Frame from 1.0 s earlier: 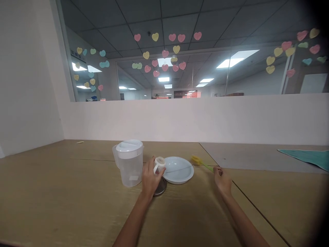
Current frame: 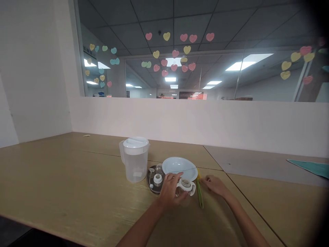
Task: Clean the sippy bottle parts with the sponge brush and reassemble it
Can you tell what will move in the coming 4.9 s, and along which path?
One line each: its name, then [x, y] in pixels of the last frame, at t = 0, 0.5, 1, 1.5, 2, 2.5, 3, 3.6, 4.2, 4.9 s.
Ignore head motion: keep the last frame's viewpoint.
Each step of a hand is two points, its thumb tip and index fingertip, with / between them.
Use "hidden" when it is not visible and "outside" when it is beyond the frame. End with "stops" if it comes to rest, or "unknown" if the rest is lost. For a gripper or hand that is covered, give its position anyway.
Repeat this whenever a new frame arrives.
thin wire straw brush: [184, 171] [184, 171] [182, 168] [177, 161] [177, 163] [174, 173] [188, 147] [177, 157] [171, 160] [169, 161]
sippy straw with round white top: [151, 176] hidden hidden hidden [162, 163] [167, 168] [170, 170] [170, 171] [168, 170] [166, 170]
left hand: [188, 194]/[185, 174] [154, 169]/[155, 168] [153, 174]/[153, 177] [154, 169]/[155, 168] [163, 163]/[165, 161] [170, 169]/[172, 167] [171, 171]/[173, 169] [172, 170]/[174, 168] [172, 169]/[175, 170] [170, 169]/[171, 173]
right hand: [200, 177]/[205, 185] [196, 166]/[195, 166] [193, 160]/[192, 160] [181, 157]/[179, 157] [175, 159]/[173, 162] [180, 176]/[174, 175] [185, 149]/[182, 155] [174, 156]/[174, 166] [170, 162]/[169, 170] [168, 161]/[167, 163]

